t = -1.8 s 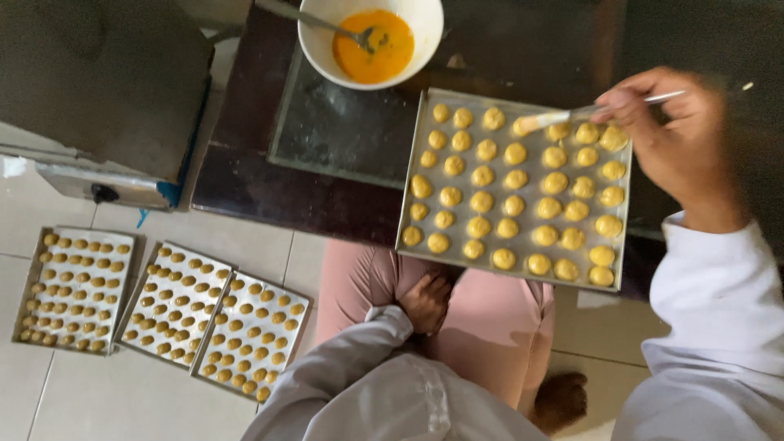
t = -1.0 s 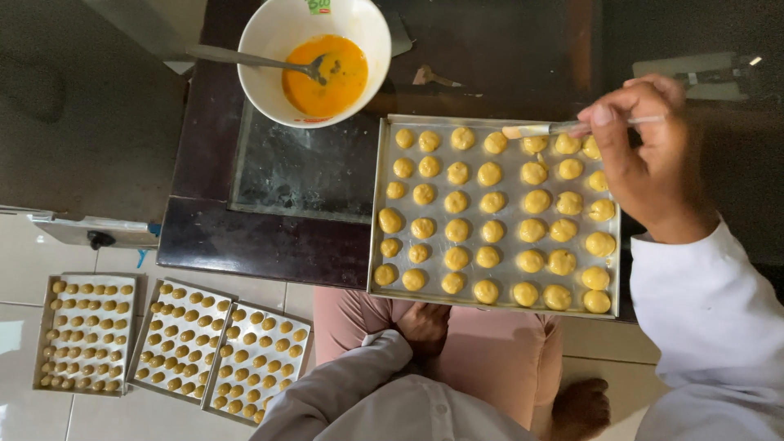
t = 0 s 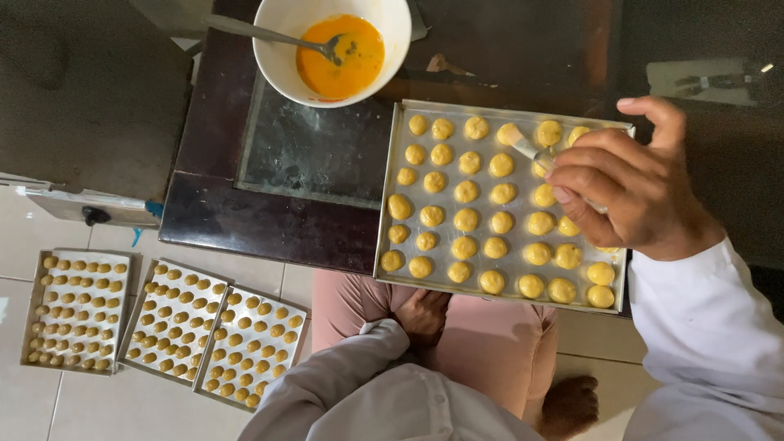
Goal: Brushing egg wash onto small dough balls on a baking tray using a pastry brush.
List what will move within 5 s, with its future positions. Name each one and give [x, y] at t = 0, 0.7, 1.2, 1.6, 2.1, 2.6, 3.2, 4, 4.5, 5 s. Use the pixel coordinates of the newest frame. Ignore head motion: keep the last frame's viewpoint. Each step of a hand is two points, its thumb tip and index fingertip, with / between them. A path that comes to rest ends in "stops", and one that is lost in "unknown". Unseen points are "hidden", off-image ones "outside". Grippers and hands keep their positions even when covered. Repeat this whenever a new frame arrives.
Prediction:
small pastry brush with clear handle: [557, 172] [623, 151] [390, 47] [425, 57] [513, 29] [537, 207] [532, 205] [526, 241] [539, 255] [540, 248]
right hand: [558, 181]/[560, 184] [650, 144]/[627, 157] [383, 46]/[393, 39] [426, 61]/[429, 58] outside/[537, 11] [543, 219]/[534, 210] [531, 206]/[523, 200] [531, 257]/[525, 246] [548, 268]/[544, 257] [571, 259]/[563, 263]

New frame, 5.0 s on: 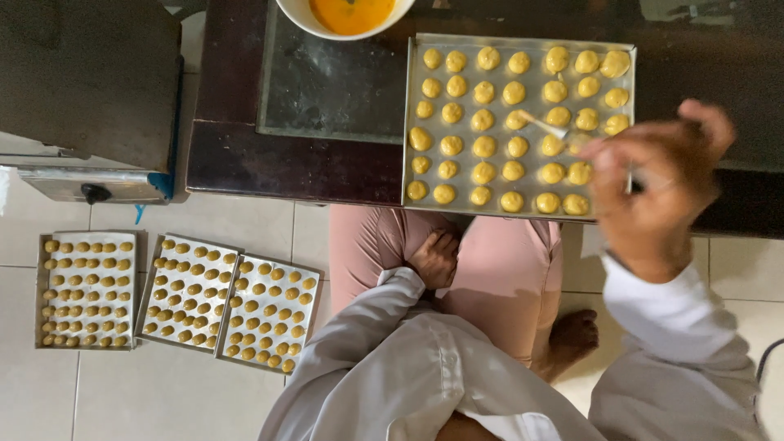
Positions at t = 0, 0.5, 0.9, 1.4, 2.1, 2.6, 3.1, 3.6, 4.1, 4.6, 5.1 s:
small pastry brush with clear handle: [581, 146] [580, 108] [581, 111] [604, 96] [579, 96] [577, 106] [570, 130] [542, 158] [588, 158] [572, 168] [592, 173]
right hand: [613, 148]/[602, 159] [591, 88]/[578, 113] [587, 92]/[579, 103] [617, 75]/[604, 91] [594, 104]/[578, 95] [582, 107]/[567, 107] [564, 139]/[559, 132] [551, 162]/[538, 159] [614, 165]/[599, 163] [581, 178]/[567, 174] [593, 168]/[594, 173]

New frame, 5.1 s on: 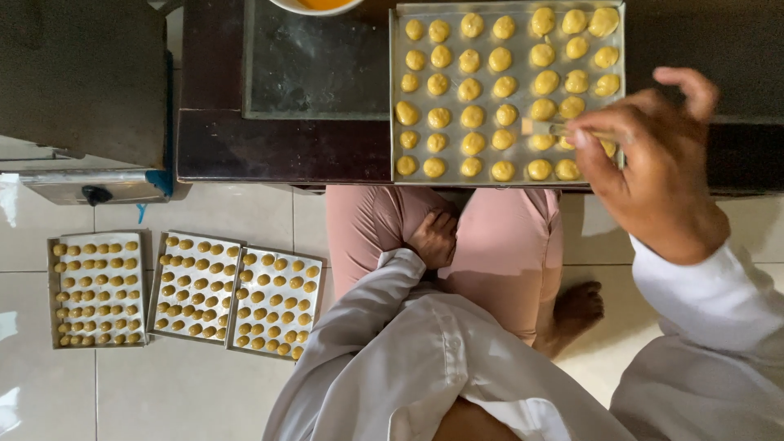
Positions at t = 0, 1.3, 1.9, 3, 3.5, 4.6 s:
small pastry brush with clear handle: [578, 131] [543, 83] [539, 147] [578, 152] [571, 182] [541, 151]
right hand: [580, 126]/[581, 132] [527, 69]/[553, 85] [544, 147]/[550, 150] [590, 156]/[587, 148] [586, 187]/[577, 180] [545, 134]/[558, 155]

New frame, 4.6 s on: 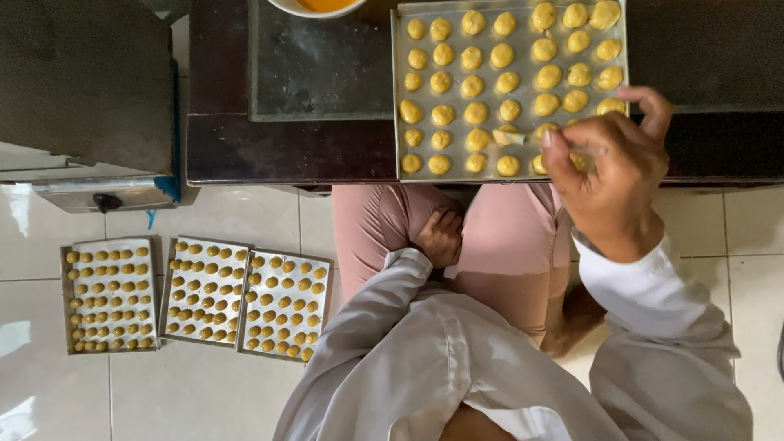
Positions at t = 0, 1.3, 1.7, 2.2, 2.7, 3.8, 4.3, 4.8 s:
small pastry brush with clear handle: [549, 145] [573, 153] [575, 178] [601, 167] [547, 208] outside outside outside
right hand: [553, 127]/[567, 148] [589, 118]/[606, 162] [588, 154]/[602, 181] [631, 142]/[610, 171] [542, 226]/[555, 220] outside outside outside

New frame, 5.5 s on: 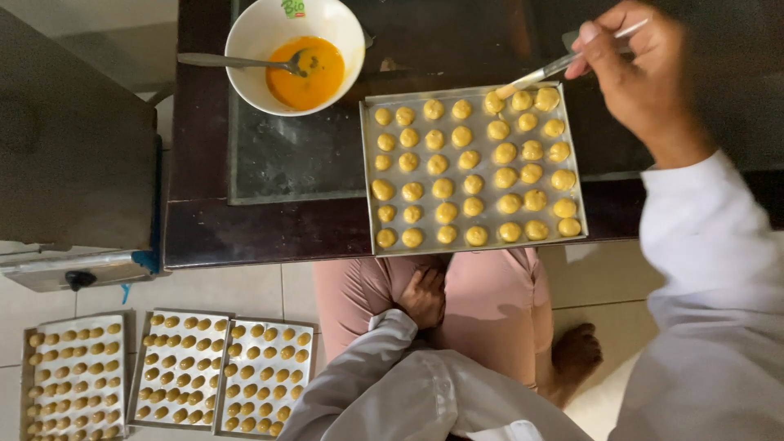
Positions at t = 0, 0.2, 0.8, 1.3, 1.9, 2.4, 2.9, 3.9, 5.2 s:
small pastry brush with clear handle: [571, 58] [554, 67] [547, 126] [545, 105] [575, 86] [546, 108] [562, 109] [542, 144] [560, 180]
right hand: [582, 27]/[584, 44] [565, 38]/[564, 52] [544, 124]/[555, 134] [560, 91]/[559, 101] [592, 77]/[580, 84] [549, 104]/[545, 111] [578, 95]/[569, 114] [546, 142]/[545, 149] [580, 181]/[568, 193]

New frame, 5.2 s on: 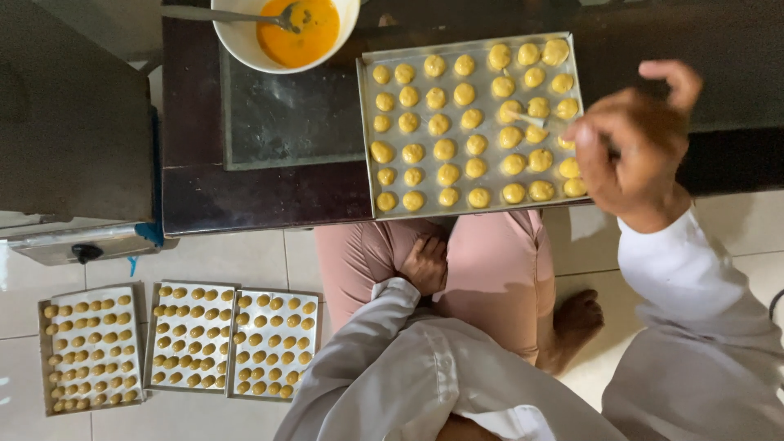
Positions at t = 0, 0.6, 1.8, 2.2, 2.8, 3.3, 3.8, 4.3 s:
small pastry brush with clear handle: [566, 129] [576, 99] [565, 135] [554, 131] [542, 177] [574, 125] [596, 114] [555, 173]
right hand: [587, 128]/[574, 143] [600, 82]/[575, 97] [572, 138]/[561, 134] [560, 136]/[559, 133] [552, 195]/[550, 200] [616, 93]/[604, 110] [651, 94]/[636, 107] [568, 186]/[561, 183]

